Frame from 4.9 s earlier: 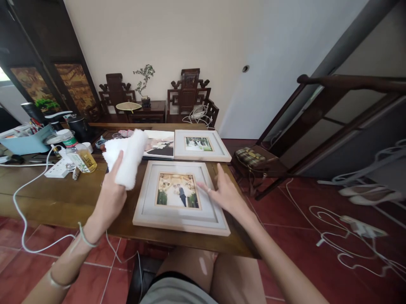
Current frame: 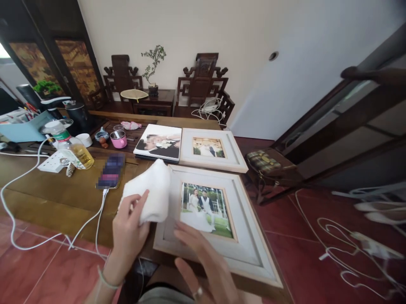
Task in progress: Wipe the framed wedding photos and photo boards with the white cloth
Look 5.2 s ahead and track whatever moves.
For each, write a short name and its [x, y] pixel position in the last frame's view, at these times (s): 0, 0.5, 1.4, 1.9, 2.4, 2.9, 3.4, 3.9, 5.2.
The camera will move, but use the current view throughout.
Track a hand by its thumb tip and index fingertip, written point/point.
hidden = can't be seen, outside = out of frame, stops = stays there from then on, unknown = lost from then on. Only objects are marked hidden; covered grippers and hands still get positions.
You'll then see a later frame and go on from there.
white folded cloth: [149, 191] [175, 202] [241, 207] [229, 183] [234, 221] [227, 202] [227, 197] [228, 249] [237, 165]
framed wedding photo with green garden background: [206, 211] [206, 211] [188, 206] [187, 206] [185, 205] [187, 207] [187, 204] [187, 204] [186, 200]
left hand: [140, 214]/[149, 193] [180, 215]/[186, 206] [154, 193]/[164, 182] [152, 201]/[169, 188] [162, 198]/[168, 186] [154, 197]/[166, 185] [151, 199]/[167, 187] [154, 197]/[166, 185] [153, 194]/[168, 183]
right hand: [185, 258]/[178, 233] [178, 220]/[175, 211] [244, 231]/[225, 218] [224, 203]/[212, 199] [232, 250]/[227, 257] [220, 235]/[211, 233] [211, 213]/[209, 213] [218, 281]/[207, 278] [228, 191]/[212, 192]

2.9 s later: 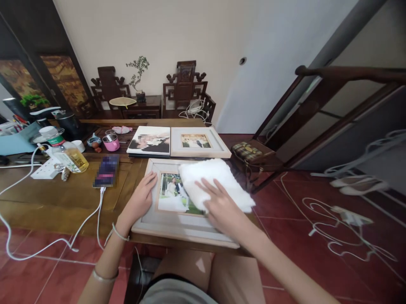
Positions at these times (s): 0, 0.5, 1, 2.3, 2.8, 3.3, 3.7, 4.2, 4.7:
white folded cloth: [214, 183] [214, 179] [219, 221] [217, 148] [232, 142] [209, 180] [212, 185] [215, 204] [207, 165]
right hand: [211, 213]/[204, 213] [202, 195]/[201, 196] [213, 249]/[204, 250] [212, 171]/[201, 175] [238, 156]/[233, 153] [211, 205]/[200, 205] [205, 206]/[198, 203] [217, 233]/[208, 234] [204, 183]/[196, 179]

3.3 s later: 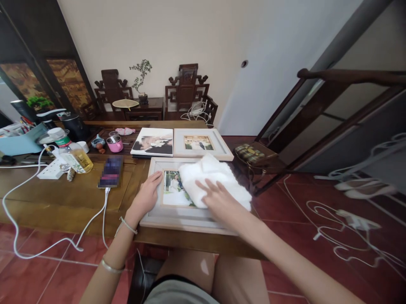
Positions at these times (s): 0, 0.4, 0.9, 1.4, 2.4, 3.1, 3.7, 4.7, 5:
white folded cloth: [213, 182] [216, 186] [219, 205] [210, 166] [211, 180] [207, 164] [201, 201] [231, 157] [228, 205]
right hand: [215, 206]/[204, 206] [210, 207]/[202, 204] [222, 234]/[212, 235] [208, 184]/[199, 181] [209, 202]/[198, 201] [203, 180]/[192, 176] [203, 229]/[183, 221] [235, 186]/[215, 188] [232, 237]/[214, 237]

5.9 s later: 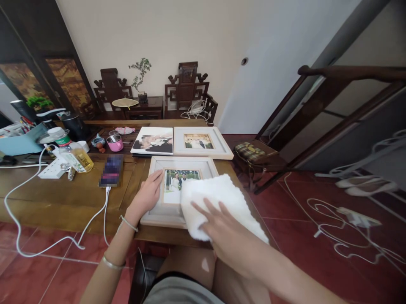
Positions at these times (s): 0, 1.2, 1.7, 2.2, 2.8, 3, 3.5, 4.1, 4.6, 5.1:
white folded cloth: [218, 208] [199, 188] [197, 203] [184, 186] [242, 208] [236, 207] [176, 162] [224, 166] [237, 204] [225, 168]
left hand: [160, 184]/[166, 173] [161, 184]/[167, 174] [160, 184]/[166, 173] [160, 179]/[164, 167] [162, 182]/[165, 175] [163, 183]/[166, 175] [165, 183]/[170, 181] [165, 185]/[169, 178] [165, 185]/[169, 179] [166, 185]/[171, 175]
right hand: [218, 235]/[197, 229] [192, 210]/[178, 203] [193, 230]/[177, 228] [172, 206]/[164, 203] [241, 237]/[227, 240] [238, 232]/[221, 232] [176, 172]/[164, 171] [233, 181]/[214, 181] [253, 231]/[228, 230] [221, 182]/[211, 178]

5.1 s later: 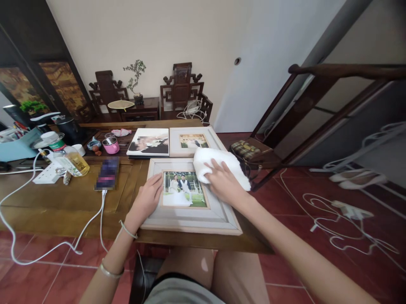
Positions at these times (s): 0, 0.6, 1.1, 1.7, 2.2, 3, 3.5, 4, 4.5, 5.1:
white folded cloth: [219, 168] [230, 193] [226, 186] [212, 170] [222, 206] [218, 192] [213, 178] [215, 195] [212, 176] [216, 211]
right hand: [217, 182]/[207, 178] [226, 211]/[211, 205] [222, 206]/[209, 202] [210, 187]/[198, 183] [222, 233]/[204, 231] [223, 218]/[207, 217] [215, 199]/[200, 196] [218, 220]/[200, 218] [212, 192]/[198, 189] [227, 242]/[203, 240]

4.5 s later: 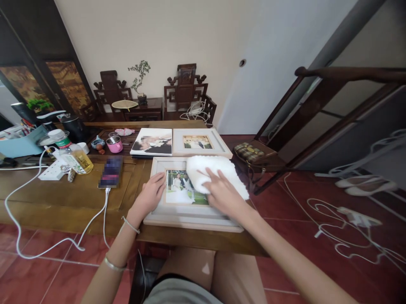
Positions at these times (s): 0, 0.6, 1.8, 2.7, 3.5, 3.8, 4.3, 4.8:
white folded cloth: [215, 177] [219, 212] [194, 207] [180, 171] [176, 163] [192, 162] [224, 187] [217, 163]
left hand: [165, 184]/[169, 177] [164, 185]/[169, 177] [163, 184]/[168, 178] [162, 181]/[161, 165] [163, 184]/[169, 179] [155, 187]/[168, 176] [156, 187]/[169, 175] [155, 184]/[168, 173]
right hand: [215, 193]/[201, 189] [229, 243]/[205, 240] [187, 231]/[176, 230] [174, 190]/[164, 185] [175, 173]/[167, 170] [189, 175]/[181, 173] [227, 212]/[212, 209] [216, 181]/[205, 179]

